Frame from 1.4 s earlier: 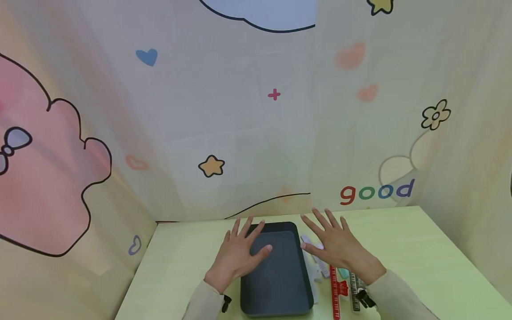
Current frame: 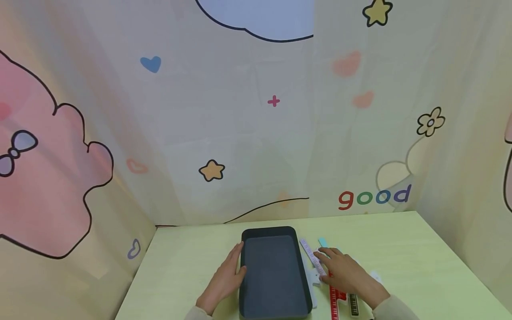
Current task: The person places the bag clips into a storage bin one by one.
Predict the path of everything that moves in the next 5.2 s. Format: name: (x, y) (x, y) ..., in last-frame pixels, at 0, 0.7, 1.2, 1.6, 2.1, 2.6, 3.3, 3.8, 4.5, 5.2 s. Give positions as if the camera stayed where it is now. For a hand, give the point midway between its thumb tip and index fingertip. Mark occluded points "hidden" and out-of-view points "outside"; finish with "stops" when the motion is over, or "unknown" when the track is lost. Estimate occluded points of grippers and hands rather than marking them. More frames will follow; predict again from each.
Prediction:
white bag clip: (312, 283) (312, 283) (312, 283) (312, 283) (312, 283) (312, 284) (313, 274) (317, 262) (311, 249) (299, 244)
left hand: (248, 247) (246, 252) stops
right hand: (315, 258) (310, 267) (309, 272) (309, 270) (309, 270) (309, 271) (313, 264) (317, 253) (312, 242) (302, 237)

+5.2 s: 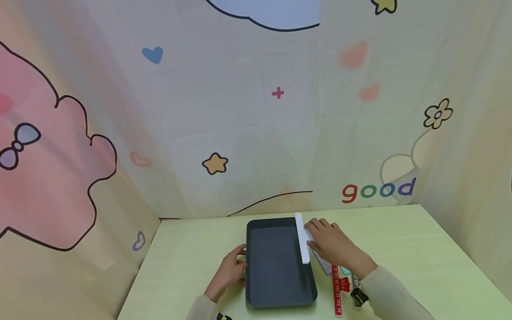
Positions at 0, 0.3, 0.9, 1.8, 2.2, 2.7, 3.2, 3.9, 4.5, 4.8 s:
white bag clip: (303, 237) (294, 235) (280, 236) (268, 241) (266, 244) (261, 249) (259, 253) stops
right hand: (306, 231) (297, 228) (284, 229) (273, 233) (272, 235) (266, 239) stops

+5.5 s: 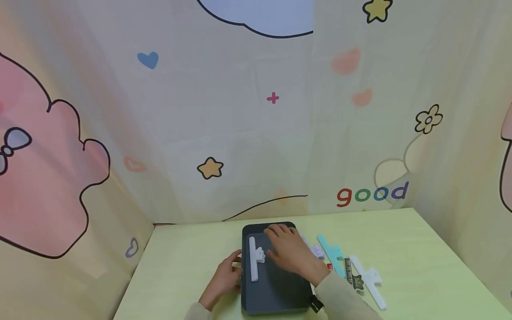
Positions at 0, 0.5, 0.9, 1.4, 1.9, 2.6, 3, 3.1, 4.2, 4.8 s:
right hand: (268, 236) (275, 231) (284, 227) (305, 229) (316, 238) (315, 246) (314, 246) (314, 246) (313, 248) (312, 244)

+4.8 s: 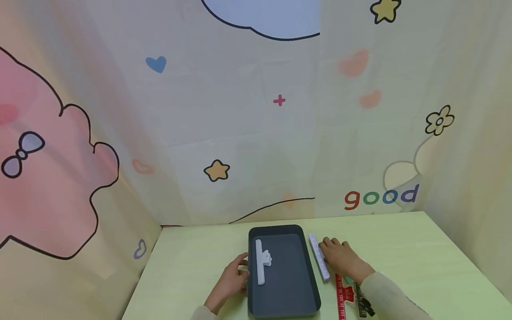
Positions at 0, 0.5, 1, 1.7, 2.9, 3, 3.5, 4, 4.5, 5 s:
lavender bag clip: (320, 257) (320, 251) (317, 242) (304, 240) (279, 248) (280, 249) (279, 252) stops
right hand: (319, 247) (320, 243) (319, 235) (307, 233) (285, 240) (285, 240) (284, 241) (281, 242) (281, 242) (283, 239)

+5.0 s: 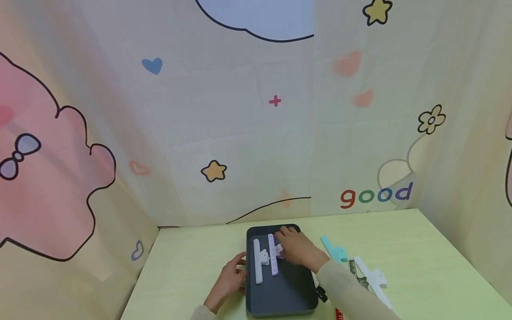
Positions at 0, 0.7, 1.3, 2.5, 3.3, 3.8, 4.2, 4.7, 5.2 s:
red bag clip: (338, 313) (338, 313) (338, 313) (338, 313) (338, 313) (338, 313) (338, 313) (337, 290) (336, 287)
right hand: (280, 238) (291, 235) (314, 235) (336, 272) (340, 285) (339, 284) (338, 284) (338, 285) (338, 281)

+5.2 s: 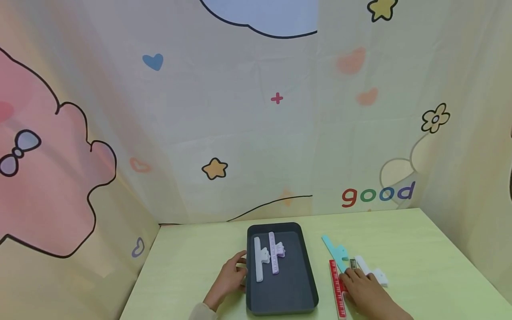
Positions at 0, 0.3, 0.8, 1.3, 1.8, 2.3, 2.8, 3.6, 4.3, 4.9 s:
red bag clip: (338, 288) (337, 283) (334, 269) (326, 257) (317, 249) (307, 242) (299, 239) (291, 243) (290, 244) (288, 247)
right hand: (338, 280) (336, 274) (334, 262) (327, 250) (318, 243) (308, 236) (301, 233) (294, 235) stops

